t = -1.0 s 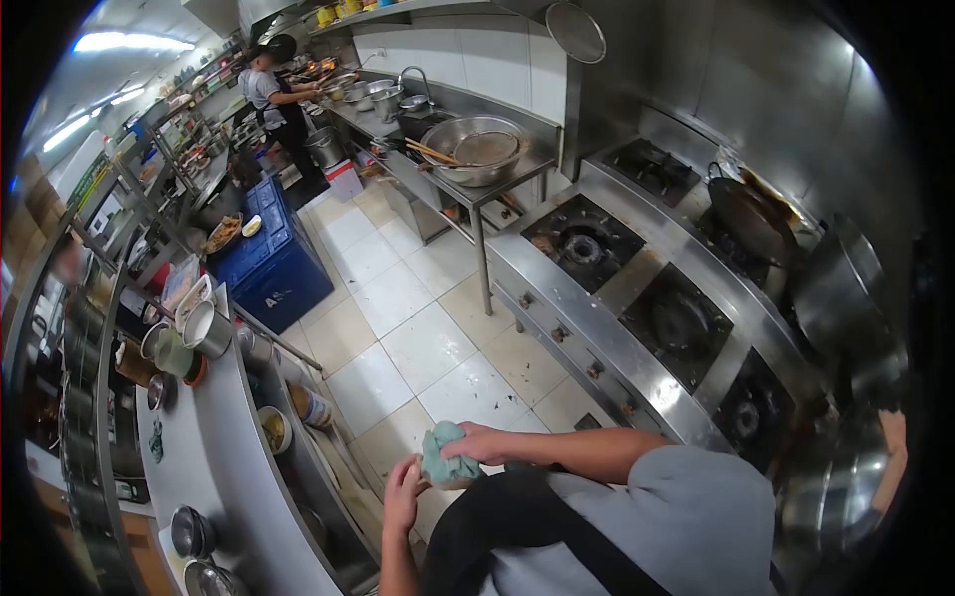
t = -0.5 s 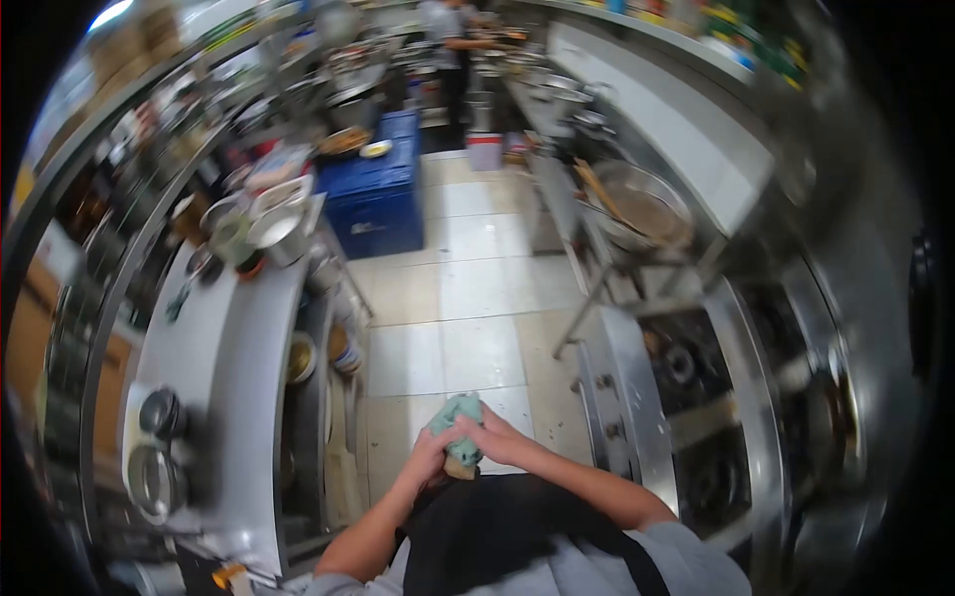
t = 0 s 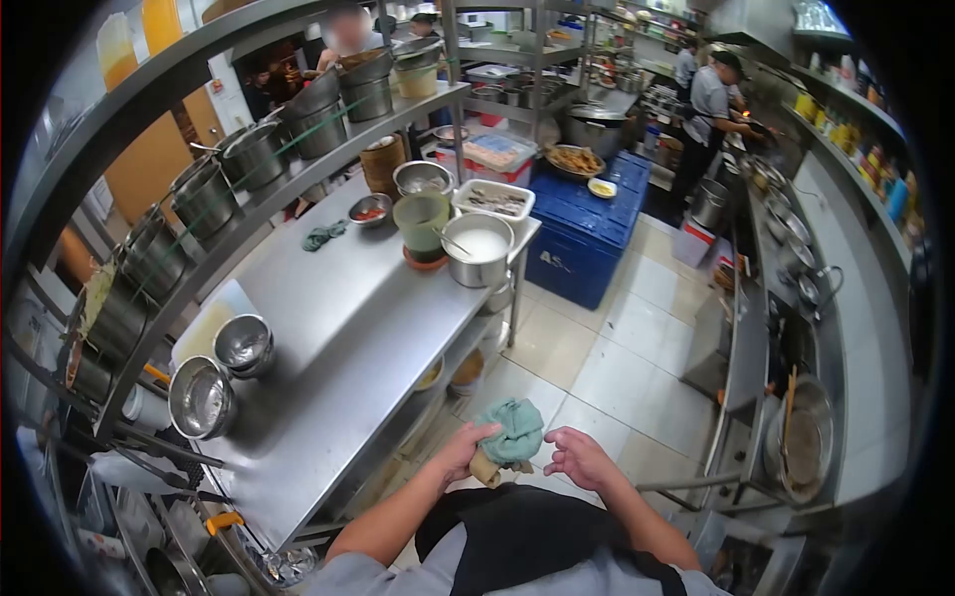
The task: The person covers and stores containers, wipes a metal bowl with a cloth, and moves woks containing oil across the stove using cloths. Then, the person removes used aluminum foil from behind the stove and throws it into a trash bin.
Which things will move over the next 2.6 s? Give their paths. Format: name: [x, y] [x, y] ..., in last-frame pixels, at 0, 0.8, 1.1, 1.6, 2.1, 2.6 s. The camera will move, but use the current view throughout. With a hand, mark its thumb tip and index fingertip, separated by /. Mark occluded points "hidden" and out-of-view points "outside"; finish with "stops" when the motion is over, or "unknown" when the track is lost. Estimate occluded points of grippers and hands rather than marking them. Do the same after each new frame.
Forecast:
green and tan cloth bundle: [507, 438] [398, 333] stops
left hand: [497, 427]/[509, 421] [509, 327]/[506, 333] [576, 308]/[570, 315] [660, 259]/[656, 264] [681, 278]/[676, 281] [660, 366]/[659, 369]
right hand: [559, 437]/[550, 439] [616, 314]/[615, 317] [640, 291]/[638, 295] [705, 305]/[698, 312] [635, 373]/[627, 379] [562, 380]/[552, 382]

